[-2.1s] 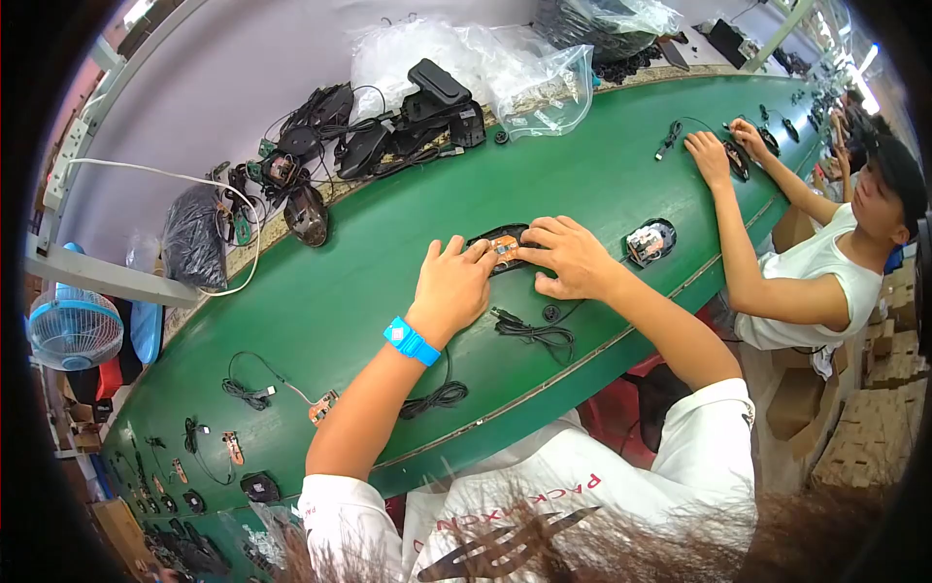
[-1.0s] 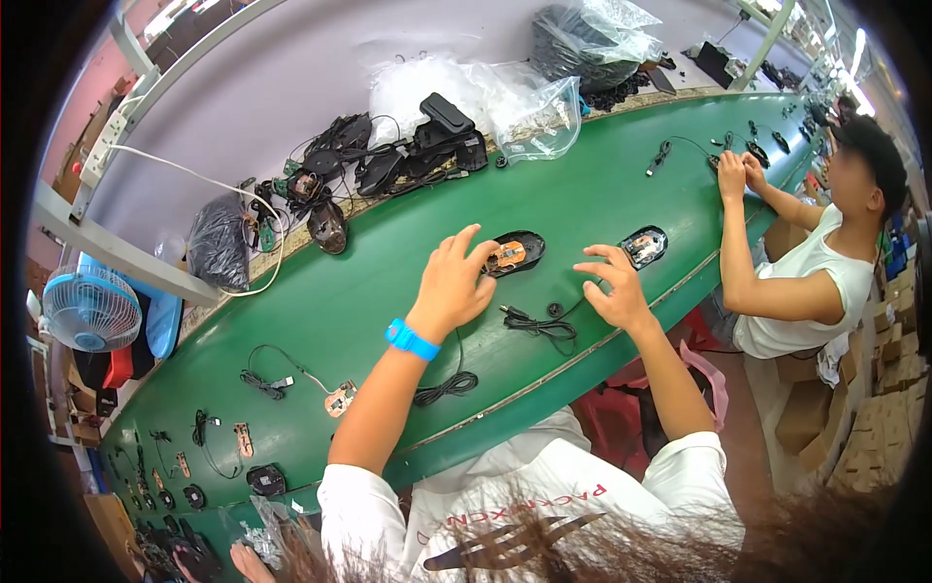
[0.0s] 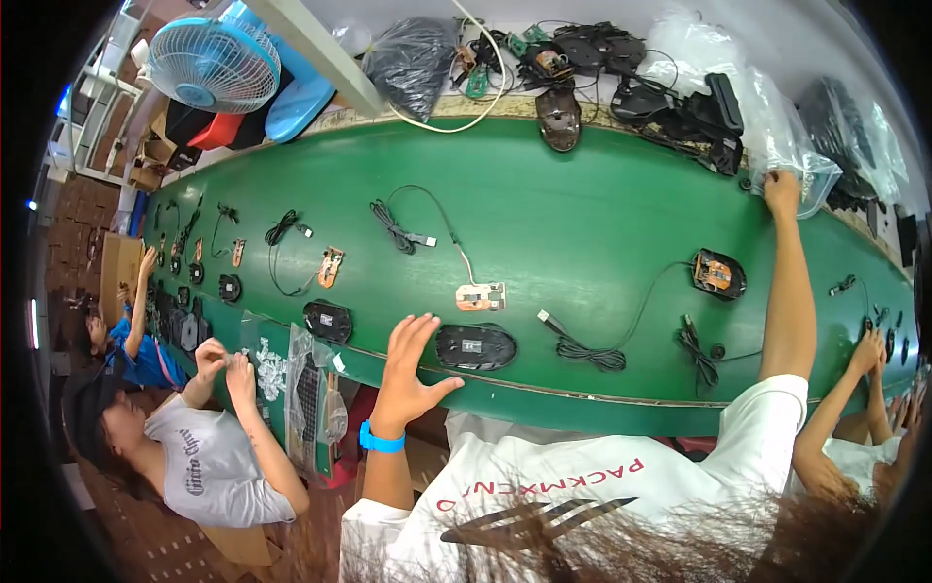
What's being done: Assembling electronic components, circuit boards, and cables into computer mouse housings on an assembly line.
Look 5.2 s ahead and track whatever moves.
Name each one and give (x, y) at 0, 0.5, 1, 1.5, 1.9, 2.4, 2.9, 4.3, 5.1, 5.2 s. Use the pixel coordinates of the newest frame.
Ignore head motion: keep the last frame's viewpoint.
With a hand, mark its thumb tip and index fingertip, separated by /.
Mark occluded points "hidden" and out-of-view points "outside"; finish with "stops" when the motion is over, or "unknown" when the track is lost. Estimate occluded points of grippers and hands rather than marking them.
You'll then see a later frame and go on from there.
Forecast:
orange circuit board with USB cable: (481, 296) (481, 296) (481, 296) (481, 296) (493, 303) (484, 309) (463, 284) (505, 357) (498, 369) (498, 367)
left hand: (458, 384)/(436, 320) (481, 383)/(474, 343) (494, 384)/(492, 348) (494, 385)/(489, 344) (462, 286)/(481, 262) (475, 307)/(484, 297) (470, 300)/(472, 288) (467, 354)/(468, 350) (474, 354)/(473, 351) (476, 355)/(472, 352)
right hand: (763, 170)/(767, 169) (783, 179)/(787, 172) (771, 212)/(774, 195) (659, 233)/(653, 209) (530, 311)/(518, 281) (529, 302)/(500, 278) (486, 306)/(498, 273) (529, 376)/(527, 351) (520, 389)/(519, 364) (521, 388)/(520, 363)

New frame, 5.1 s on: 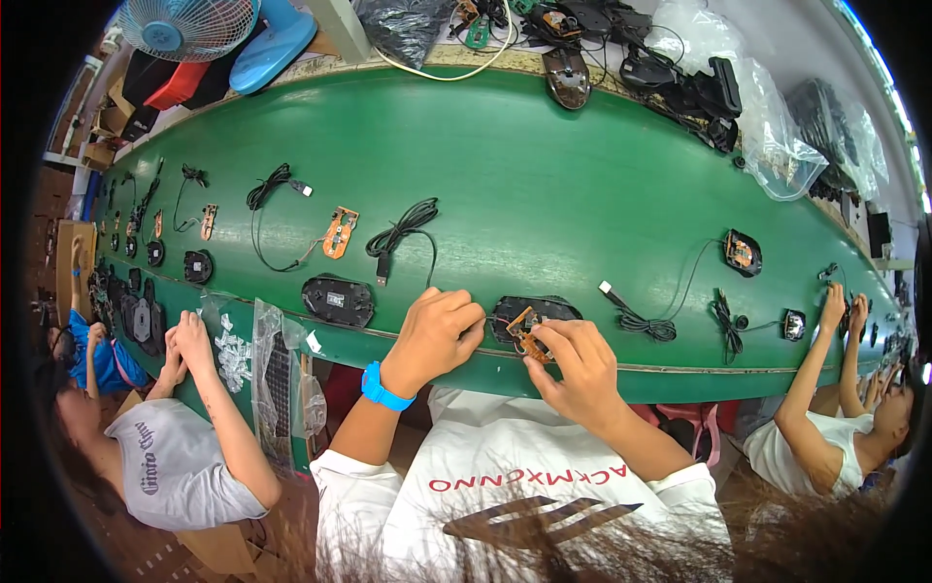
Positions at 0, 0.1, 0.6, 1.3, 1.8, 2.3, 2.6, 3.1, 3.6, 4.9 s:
left hand: (478, 322)/(478, 319) (479, 323)/(477, 320) (479, 323)/(478, 315) (508, 364)/(517, 334) (505, 367)/(519, 340) (498, 370)/(519, 342) (489, 376)/(512, 352) (485, 376)/(508, 356) (495, 361)/(523, 339) (502, 351)/(525, 339)
right hand: (534, 357)/(538, 330) (536, 356)/(541, 328) (545, 358)/(549, 332) (558, 347)/(546, 324) (562, 351)/(539, 331) (554, 353)/(531, 330) (554, 355)/(532, 328) (550, 363)/(530, 330) (554, 368)/(532, 331) (554, 374)/(540, 345)

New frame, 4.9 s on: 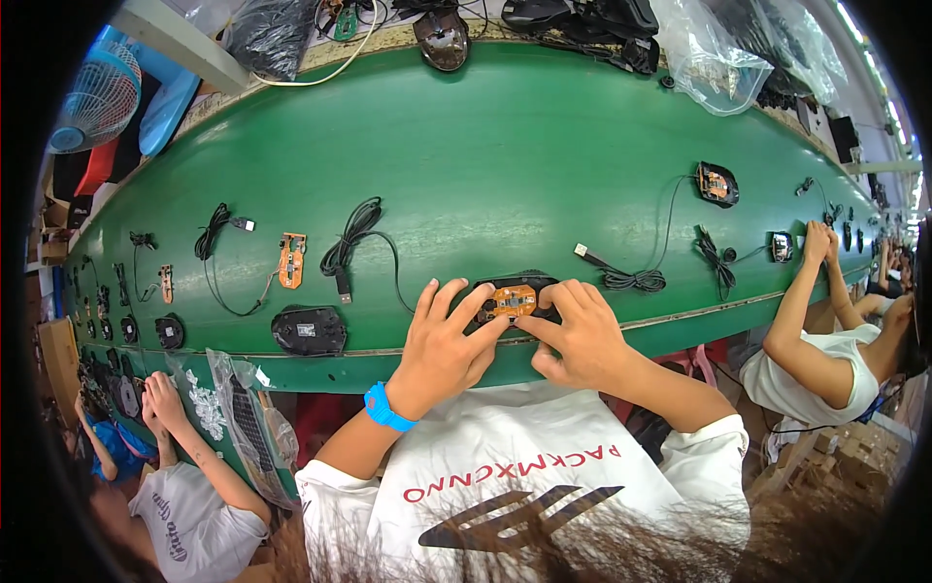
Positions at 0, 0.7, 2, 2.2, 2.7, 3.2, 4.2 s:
orange circuit board with USB cable: (511, 302) (502, 310) (509, 323) stops
black mouse bottom shell: (518, 300) (513, 310) (521, 319) stops
left hand: (486, 338)/(505, 319) (478, 328)/(497, 313) (349, 351)/(307, 320) (357, 355)/(323, 331) (359, 358)/(326, 330) (361, 356)/(313, 316) (357, 347)/(315, 309)
right hand: (546, 349)/(522, 322) (558, 323)/(543, 311) (569, 335)/(562, 324) (568, 338)/(562, 327) (565, 341)/(558, 330) (564, 346)/(557, 331) (653, 81)/(656, 58)

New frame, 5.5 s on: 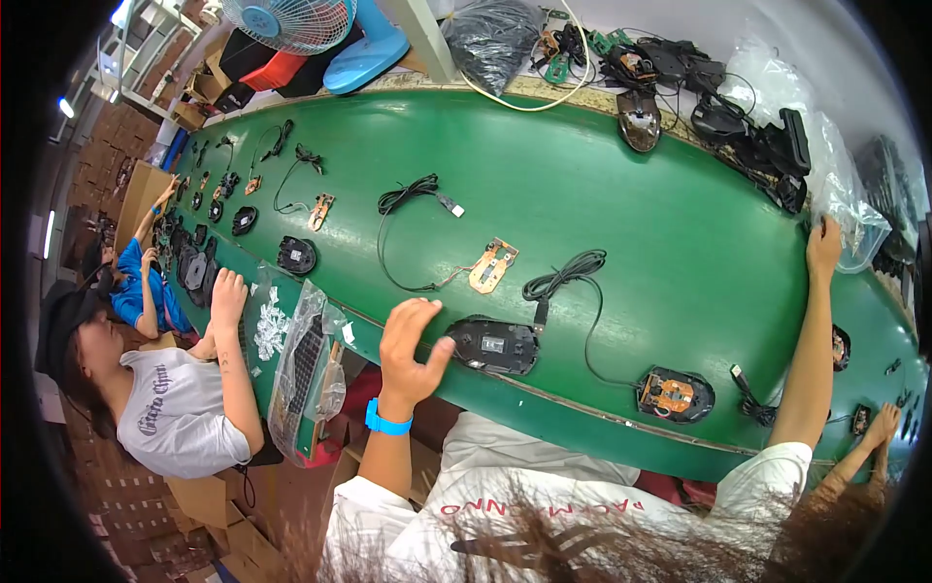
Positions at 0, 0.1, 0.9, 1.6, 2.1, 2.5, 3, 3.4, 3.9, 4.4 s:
orange circuit board with USB cable: (492, 265) (492, 265) (476, 256) (536, 337) (556, 352) (559, 354) (562, 351) (556, 349) (565, 347) (575, 360)
black mouse bottom shell: (492, 345) (492, 345) (492, 345) (492, 345) (492, 345) (492, 345) (492, 345) (492, 345) (528, 368) (533, 372)
left hand: (457, 342)/(441, 307) (438, 322)/(429, 298) (465, 269)/(462, 260) (504, 355)/(506, 336) (510, 364)/(512, 348) (515, 363)/(518, 355) (498, 364)/(498, 352) (472, 356)/(472, 346) (492, 370)/(494, 344) (532, 343)/(541, 305)
right hand: (817, 223)/(822, 215) (824, 223)/(827, 215) (692, 297)/(697, 273) (533, 350)/(549, 318) (558, 363)/(569, 346) (556, 369)/(567, 350) (561, 366)/(568, 347) (562, 366)/(566, 349) (572, 366)/(578, 350) (581, 371)/(589, 359)

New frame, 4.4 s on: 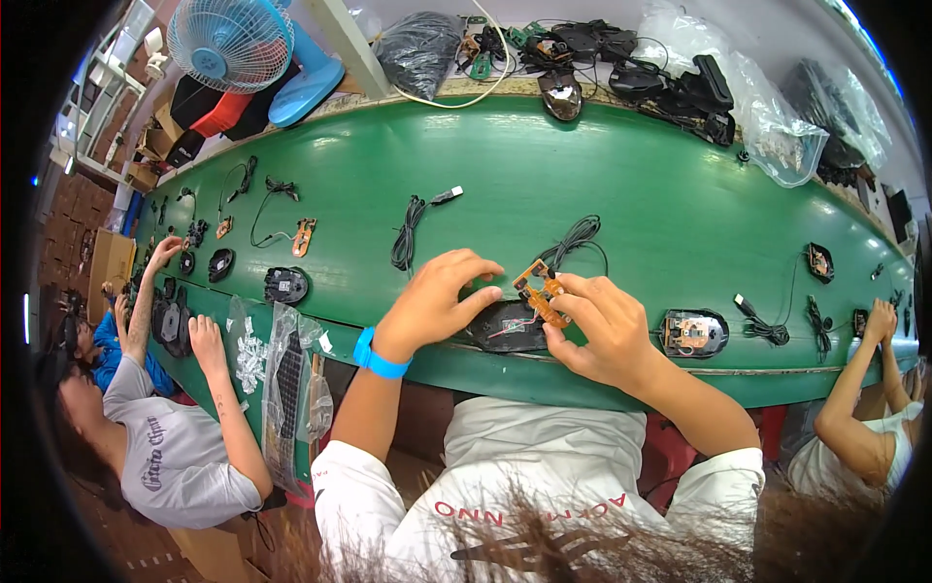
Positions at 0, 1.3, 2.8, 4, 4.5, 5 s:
orange circuit board with USB cable: (543, 294) (551, 288) (573, 293) (586, 331) (574, 344) (575, 352)
black mouse bottom shell: (507, 325) (523, 306) (562, 322) (587, 327) stops
left hand: (501, 309)/(503, 271) (505, 345)/(508, 310) (517, 348)/(513, 334) (522, 328)/(527, 321) (526, 329)/(527, 324) (530, 331)/(528, 326)
right hand: (556, 322)/(558, 302) (560, 315)/(566, 295) (585, 319)/(586, 297) (589, 361)/(598, 341) (576, 376)/(586, 356) (576, 381)/(585, 360)

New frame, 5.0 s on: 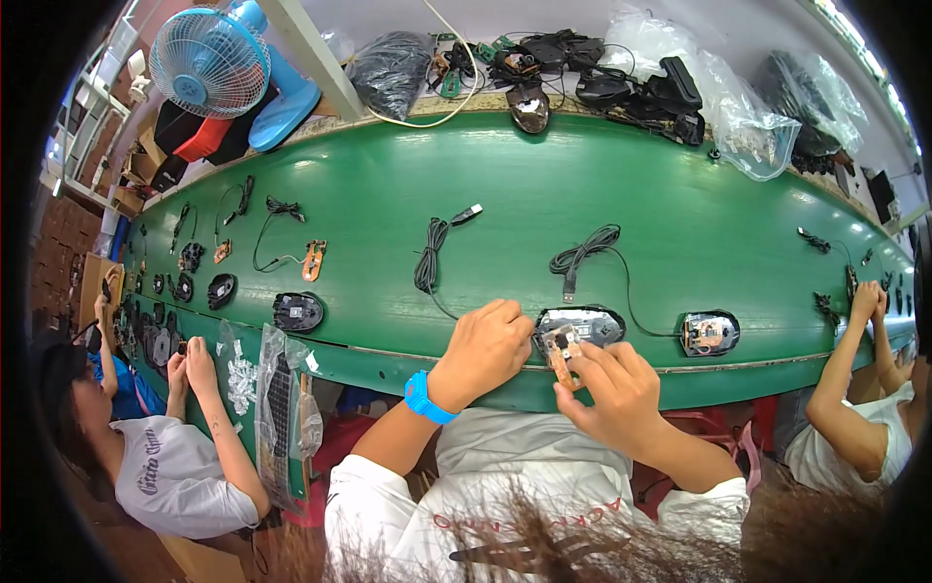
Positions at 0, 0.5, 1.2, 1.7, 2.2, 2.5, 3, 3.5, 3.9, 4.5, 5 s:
orange circuit board with USB cable: (566, 356) (584, 331) (584, 327) (581, 333) (596, 330) (595, 331) (597, 332) stops
black mouse bottom shell: (580, 329) (583, 327) (580, 326) (588, 324) (610, 310) (610, 310) (612, 309) (624, 307) (628, 308) stops
left hand: (521, 340)/(519, 336) (534, 361)/(549, 344) (542, 376)/(566, 344) (539, 382)/(565, 350) (546, 383)/(578, 350) (544, 383)/(576, 352) (546, 383)/(579, 352) (566, 364)/(600, 337) (563, 362)/(597, 338) stops
right hand: (570, 383)/(576, 361) (603, 359)/(598, 337) (605, 354)/(597, 335) (609, 354)/(587, 340) (621, 356)/(599, 336) (621, 365)/(600, 338) (625, 371)/(604, 341) (630, 369)/(615, 340) (638, 366)/(628, 340) (631, 363)/(625, 341) (628, 354)/(621, 319)

